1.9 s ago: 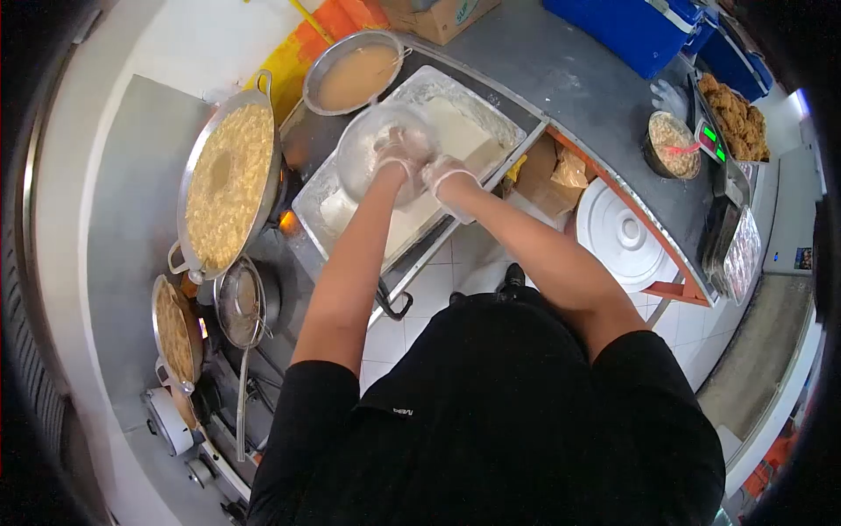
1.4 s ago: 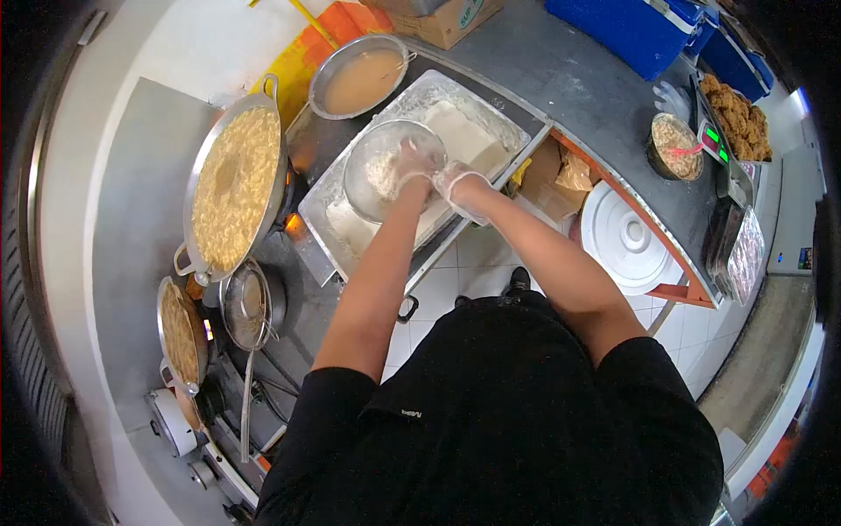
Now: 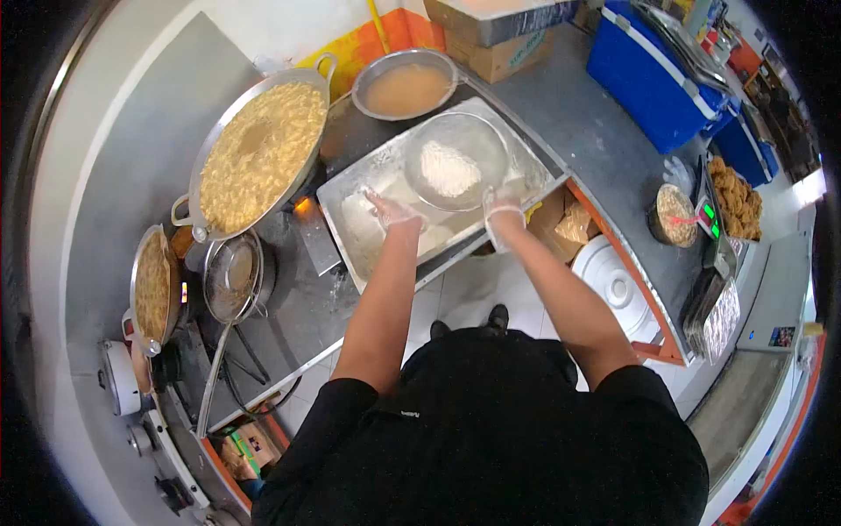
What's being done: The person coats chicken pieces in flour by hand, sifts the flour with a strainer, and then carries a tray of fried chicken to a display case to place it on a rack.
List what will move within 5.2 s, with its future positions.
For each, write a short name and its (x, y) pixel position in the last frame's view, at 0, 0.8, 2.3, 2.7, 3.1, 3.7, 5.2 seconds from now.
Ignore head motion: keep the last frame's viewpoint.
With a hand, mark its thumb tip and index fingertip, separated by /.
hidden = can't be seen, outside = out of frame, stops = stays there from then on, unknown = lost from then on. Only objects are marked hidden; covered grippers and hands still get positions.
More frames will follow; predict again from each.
round metal mesh strainer: (456, 160) (444, 171) (423, 177) (435, 176) (460, 144) (457, 166) (490, 232)
left hand: (368, 187)/(381, 196) (411, 174)/(383, 166) (447, 185)/(437, 169) (446, 184)/(450, 165) (371, 180)/(381, 178) (359, 193)/(365, 191) (348, 280)/(347, 264)
right hand: (485, 204)/(487, 201) (478, 208)/(483, 208) (464, 207)/(465, 202) (469, 195)/(473, 196) (475, 202)/(478, 194) (486, 213)/(486, 212) (500, 260)/(502, 251)

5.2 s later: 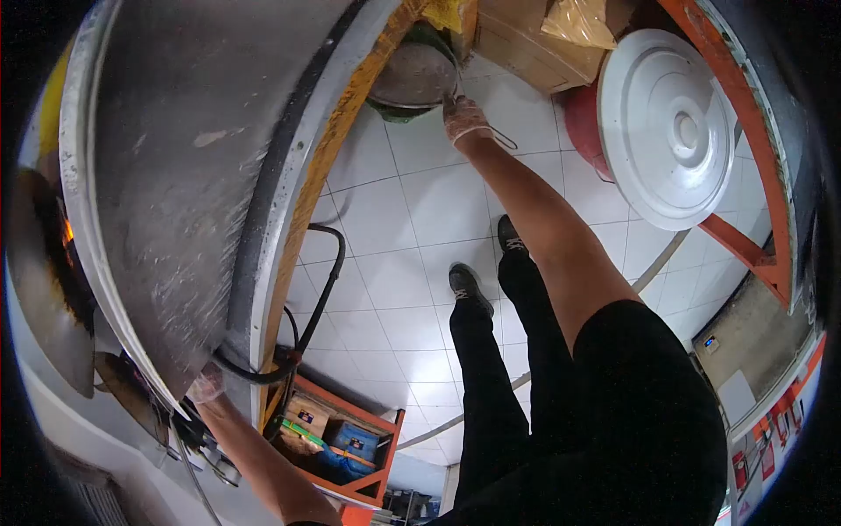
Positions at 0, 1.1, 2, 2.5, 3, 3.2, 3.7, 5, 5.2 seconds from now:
left hand: (190, 351)/(170, 335) (190, 354)/(175, 340) (233, 446)/(242, 436) unknown
right hand: (452, 114)/(450, 96) (411, 80)/(409, 67) (518, 153)/(480, 169) unknown

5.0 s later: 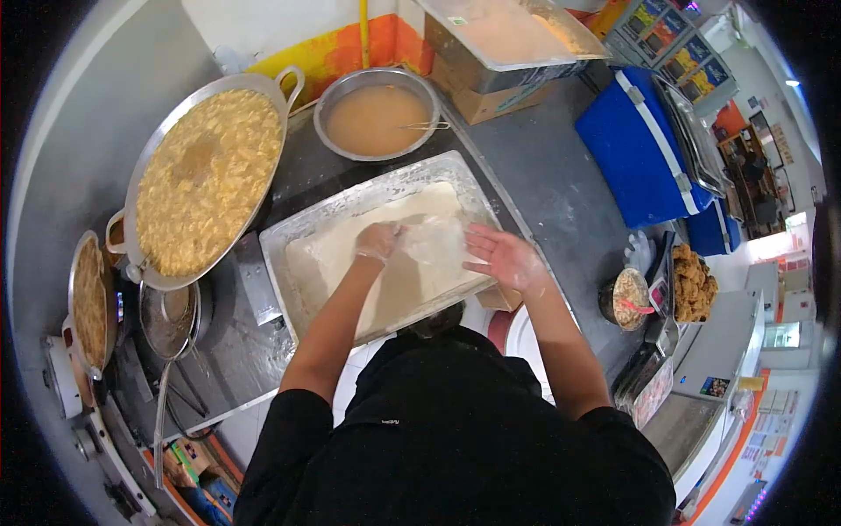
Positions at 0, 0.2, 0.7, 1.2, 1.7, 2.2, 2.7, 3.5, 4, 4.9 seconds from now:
rectangular metal flour tray: (384, 250) (384, 250) (384, 250) (384, 250) (384, 250) (388, 249) (453, 206) (469, 202) stops
left hand: (403, 232)/(394, 227) (392, 219)/(378, 214) (405, 243)/(430, 248) (388, 249)/(409, 244) (371, 277)/(400, 258) (302, 329)/(301, 327) (395, 289)/(386, 278) (639, 450)/(639, 451) (677, 461)/(669, 467) (667, 404)/(663, 395)
right hand: (492, 232)/(470, 231) (509, 224)/(494, 220) (446, 242)/(448, 239) (425, 239)/(429, 241) (424, 236)/(428, 246) (489, 234)/(487, 205) (543, 336)/(544, 324) (594, 494)/(588, 492) (646, 481)/(641, 479) (688, 439)/(680, 436)

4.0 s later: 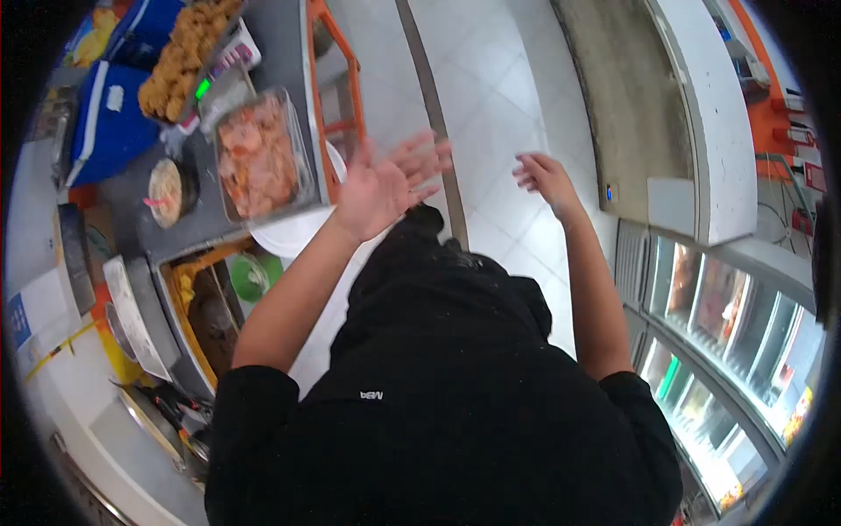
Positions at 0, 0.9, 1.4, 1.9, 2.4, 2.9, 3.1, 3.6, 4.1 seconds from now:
metal tray of fried chicken: (188, 55) (188, 55) (188, 55) (188, 55) (185, 57) (178, 1) outside hidden hidden
left hand: (372, 136)/(434, 135) (409, 47)/(402, 46) outside outside/(178, 6) (122, 114)/(145, 128) (100, 62)/(118, 58) unknown
right hand: (526, 158)/(519, 163) (565, 2)/(549, 16) outside outside outside outside unknown

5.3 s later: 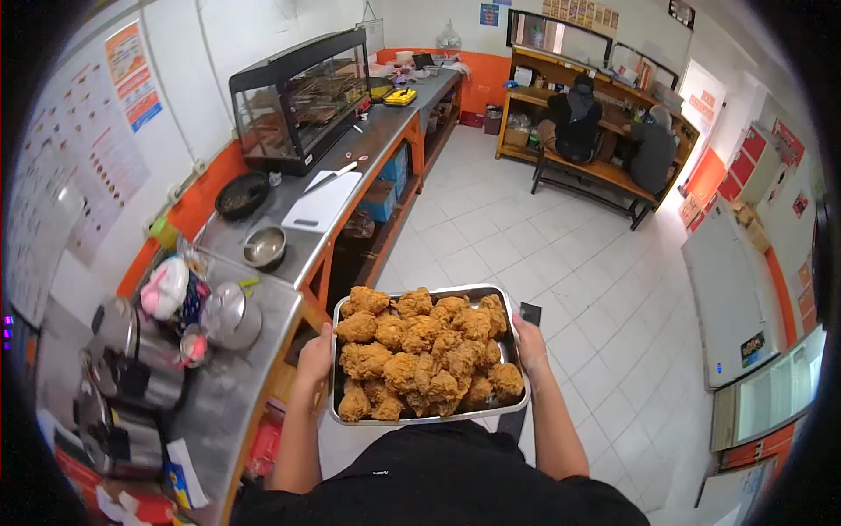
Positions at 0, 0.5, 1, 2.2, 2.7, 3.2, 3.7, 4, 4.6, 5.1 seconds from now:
metal tray of fried chicken: (426, 355) (381, 202) (397, 149) (382, 124) stops
white-handled kitchen knife: (330, 178) (330, 178) (330, 178) (320, 177) (364, 120) (406, 85) (400, 88) (399, 88) (351, 142) (352, 142)
sliding glass display case door: (313, 112) (313, 112) (313, 112) (313, 112) (313, 112) (313, 112) (309, 105) (306, 107) (336, 85) (349, 78)
left hand: (327, 327)/(338, 347) (317, 180)/(321, 199) (358, 128)/(361, 143) (342, 169)/(340, 172) (326, 160)/(323, 162) (318, 113)/(305, 112) (313, 106)/(300, 108) (306, 111)/(298, 113) (336, 93)/(327, 91) (353, 87)/(342, 82)
right hand: (516, 317)/(504, 326) (426, 156)/(421, 169) (424, 118)/(423, 130) (348, 162)/(339, 163) (369, 112)/(363, 114) (415, 83)/(412, 84) (409, 81)/(411, 84) (411, 80)/(408, 82) (375, 125)/(370, 124) (401, 125)/(403, 125)

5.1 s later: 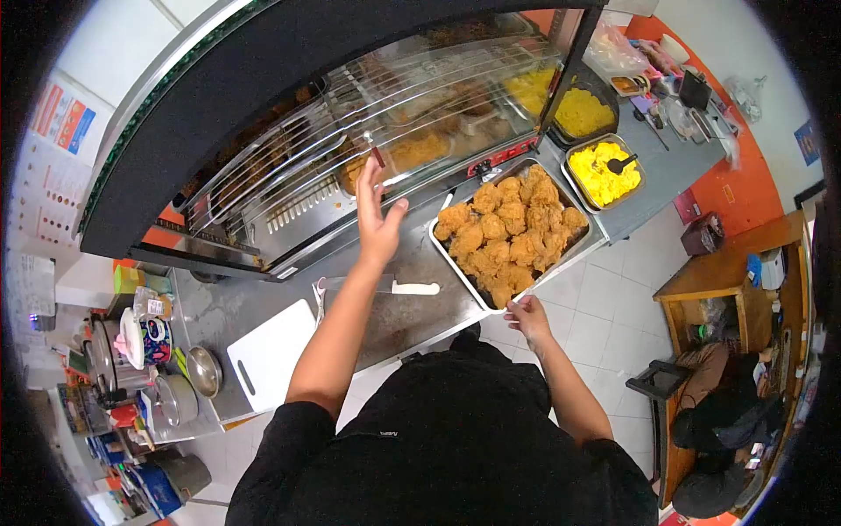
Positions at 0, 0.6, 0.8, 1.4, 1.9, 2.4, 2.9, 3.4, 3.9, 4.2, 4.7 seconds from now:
metal tray of fried chicken: (510, 234) (519, 245) (520, 246) (516, 259) (415, 307) (349, 287) (326, 240) (315, 245) (310, 262) (312, 263) (304, 236)
left hand: (406, 197)/(377, 165) (467, 229)/(460, 235) (455, 234)/(467, 249) (466, 245)/(464, 255) (343, 338)/(355, 342) (283, 338)/(301, 339) (237, 309)/(260, 292) (315, 316)/(326, 315) (317, 331)/(317, 333) (320, 332)/(320, 333) (315, 295)/(317, 298)
right hand: (511, 304)/(517, 305) (573, 281)/(552, 293) (589, 267)/(563, 273) (585, 272)/(566, 289) (498, 297)/(487, 316) (394, 233)/(405, 255) (382, 190)/(382, 223) (355, 211)/(365, 204) (333, 164)/(333, 167) (330, 159)/(331, 162) (318, 149)/(316, 150)

